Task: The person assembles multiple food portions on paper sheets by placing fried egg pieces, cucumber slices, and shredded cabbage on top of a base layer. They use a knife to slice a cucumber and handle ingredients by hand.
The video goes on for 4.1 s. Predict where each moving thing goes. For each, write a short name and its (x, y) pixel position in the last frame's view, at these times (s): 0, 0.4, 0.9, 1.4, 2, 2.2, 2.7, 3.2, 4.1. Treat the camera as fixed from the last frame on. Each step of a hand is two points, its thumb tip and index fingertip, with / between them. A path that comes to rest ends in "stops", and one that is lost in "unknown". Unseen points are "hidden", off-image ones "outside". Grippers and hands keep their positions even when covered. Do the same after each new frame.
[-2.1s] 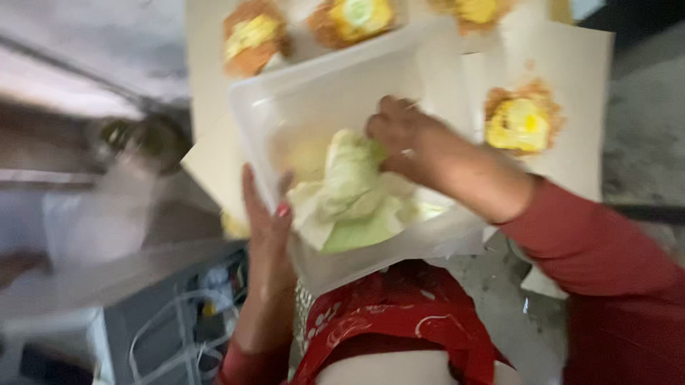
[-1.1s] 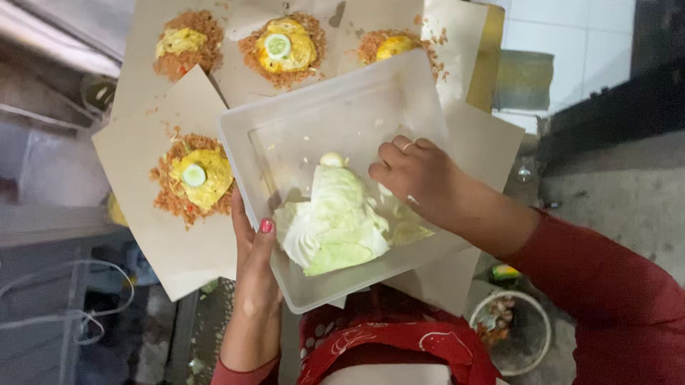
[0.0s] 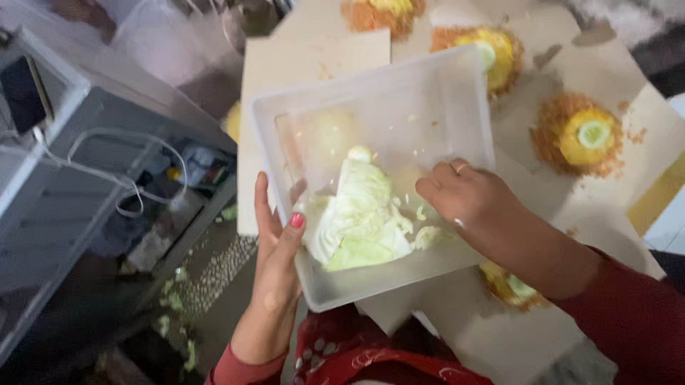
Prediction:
clear plastic container with cabbage: (375, 176) (288, 174) (249, 172) (195, 174) (188, 133) (200, 129) (285, 133) (286, 141) (202, 294)
small yellow egg piece: (392, 5) (392, 5) (392, 5) (392, 5) (392, 5) (392, 5) (392, 5) (433, 26) (172, 277)
cucumber slice: hidden (433, 31) hidden hidden (426, 18) (438, 18) (339, 124) (336, 130) (222, 281)
left hand: (300, 215)/(260, 177) (225, 210)/(188, 183) (183, 225)/(149, 193) (138, 229)/(131, 200) (134, 177)/(125, 167) (157, 172)/(137, 159) (232, 156)/(207, 139) (231, 168)/(204, 152) (151, 364)/(138, 354)
right hand: (439, 203)/(429, 191) (438, 32)/(452, 20) (405, 62)/(403, 52) (481, 54)/(483, 45) (426, 23)/(429, 5) (434, 20)/(435, 7) (444, 29)/(444, 27) (465, 37)/(476, 33) (230, 216)/(226, 209)

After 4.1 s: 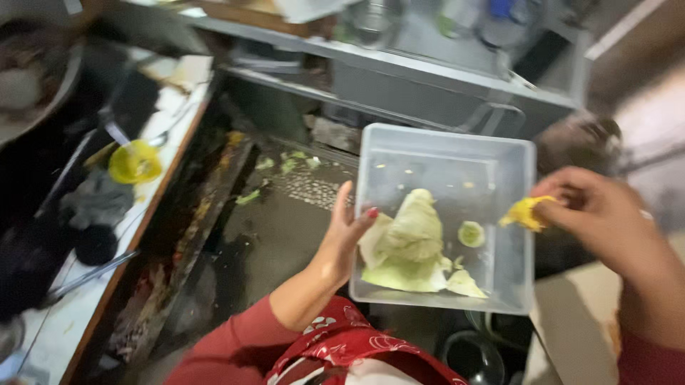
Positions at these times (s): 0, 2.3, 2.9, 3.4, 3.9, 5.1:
clear plastic container with cabbage: (444, 219) (161, 26) (400, 63) (623, 166) (674, 215) (612, 216)
small yellow egg piece: (527, 212) (366, 70) hidden hidden hidden hidden
browned fried egg: hidden hidden (619, 72) outside hidden outside
cucumber slice: (471, 233) (236, 11) (472, 106) (680, 226) outside hidden
left hand: (375, 211)/(346, 184) (141, 97)/(103, 81) (324, 90)/(312, 53) (540, 146)/(525, 109) (597, 176)/(579, 121) (538, 156)/(526, 124)

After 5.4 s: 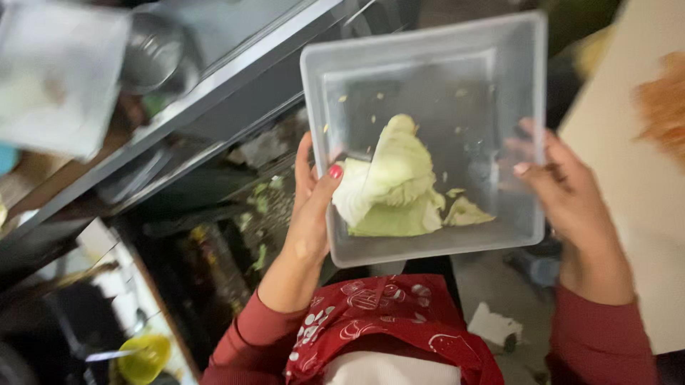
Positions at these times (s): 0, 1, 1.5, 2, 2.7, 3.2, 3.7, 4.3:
clear plastic container with cabbage: (426, 141) (177, 252) (173, 231) (328, 210) (574, 224) (553, 203) (534, 184) (570, 244)
translucent plastic lid: (59, 77) (2, 189) (68, 242) (323, 205) (574, 221) (552, 198) (534, 180) (574, 235)
left hand: (334, 174)/(312, 138) (113, 325)/(110, 317) (96, 319)/(109, 295) (256, 246)/(266, 208) (524, 194)/(511, 179) unknown
right hand: (521, 169)/(528, 127) (82, 164)/(37, 160) (171, 303)/(131, 304) (401, 243)/(430, 210) (617, 236)/(604, 226) (645, 226)/(653, 226) (629, 178)/(675, 179) (418, 273)/(441, 245)

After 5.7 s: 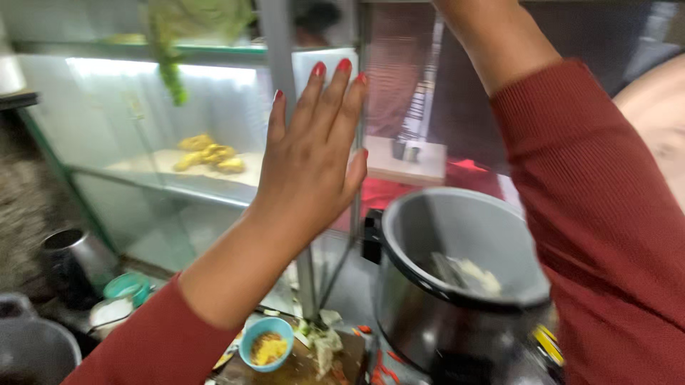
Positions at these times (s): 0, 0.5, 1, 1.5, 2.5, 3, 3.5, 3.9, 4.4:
left hand: (363, 157)/(359, 81) (350, 134)/(355, 62) (466, 141)/(478, 114) outside unknown

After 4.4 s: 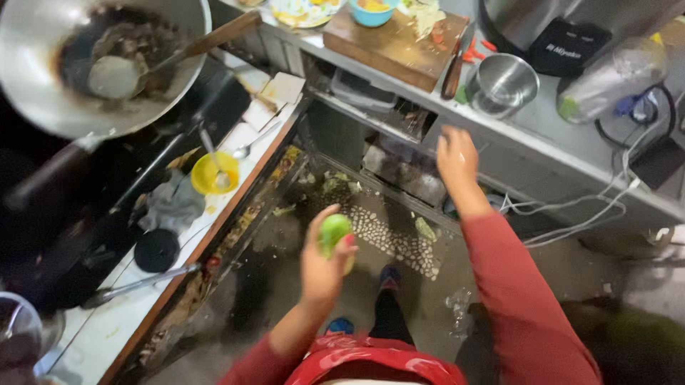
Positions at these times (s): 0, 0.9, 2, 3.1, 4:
green cucumber: (336, 237) (426, 162) outside outside outside
wooden-handled knife: (457, 62) (576, 152) outside outside outside
left hand: (349, 242)/(337, 210) (415, 140)/(419, 135) outside outside outside
right hand: (442, 144)/(445, 134) (521, 180)/(561, 153) outside outside outside

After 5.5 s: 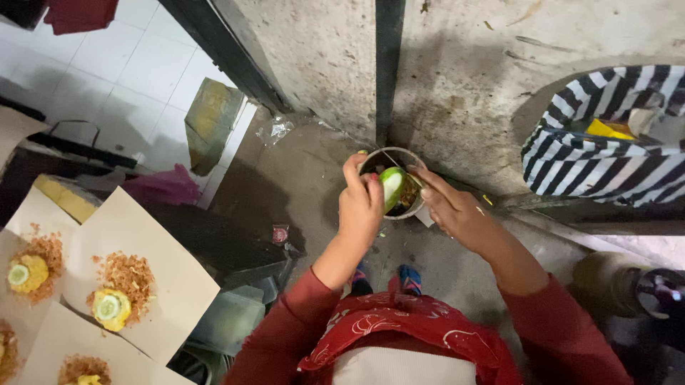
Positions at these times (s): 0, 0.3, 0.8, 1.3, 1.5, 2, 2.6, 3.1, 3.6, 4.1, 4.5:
green cucumber: (391, 188) (393, 181) (321, 213) (184, 345) outside (100, 360) (56, 228) (60, 205) (70, 210) (45, 211) (31, 194)
wooden-handled knife: (412, 176) (407, 169) (463, 130) (312, 176) (186, 280) (82, 356) (17, 218) (61, 179) (31, 205) (29, 208) (40, 186)
cucumber slice: hidden hidden hidden hidden hidden hidden hidden (43, 198) (50, 204) (58, 210) (64, 214)
left hand: (372, 173)/(361, 152) (376, 176)/(366, 161) (310, 209)/(308, 193) (169, 355)/(179, 324) outside/(137, 368) (99, 360)/(99, 351) (53, 226)/(65, 226) (49, 198)/(63, 201) (64, 210)/(73, 210) (40, 204)/(45, 217) (27, 185)/(26, 206)
right hand: (424, 190)/(414, 168) (422, 187)/(414, 167) (454, 121)/(467, 134) (304, 176)/(293, 160) (190, 288)/(184, 275) (83, 352)/(78, 350) (20, 205)/(16, 213) (46, 185)/(55, 194) (22, 194)/(32, 203) (25, 194)/(27, 203) (33, 197)/(43, 194)

